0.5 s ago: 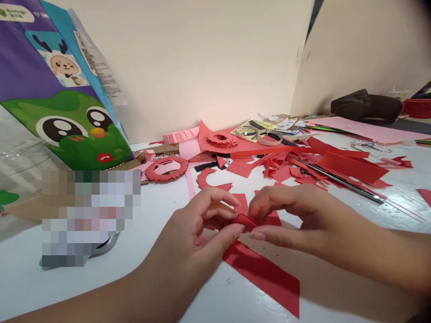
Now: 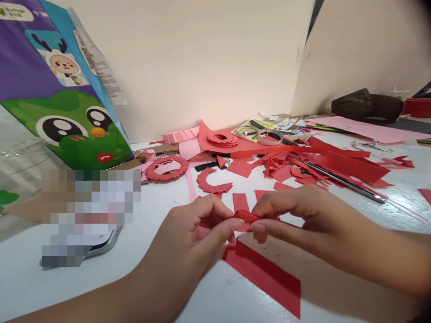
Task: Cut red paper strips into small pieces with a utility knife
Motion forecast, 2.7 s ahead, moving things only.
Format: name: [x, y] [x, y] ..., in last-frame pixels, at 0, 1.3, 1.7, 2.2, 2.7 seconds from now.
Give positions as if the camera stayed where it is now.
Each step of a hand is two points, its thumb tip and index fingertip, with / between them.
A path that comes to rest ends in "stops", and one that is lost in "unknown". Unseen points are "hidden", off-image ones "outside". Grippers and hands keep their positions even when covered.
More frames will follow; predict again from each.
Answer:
small folded red paper strip: [246, 219] [254, 237] [259, 237] [264, 240] [269, 269]
left hand: [242, 217]/[236, 236] [248, 238]/[251, 255] [250, 236]/[250, 264] [248, 245]/[245, 275] [280, 271]/[254, 283]
right hand: [249, 225]/[256, 240] [261, 237]/[263, 252] [265, 232]/[273, 246] [261, 239]/[275, 253] [273, 276]/[305, 293]

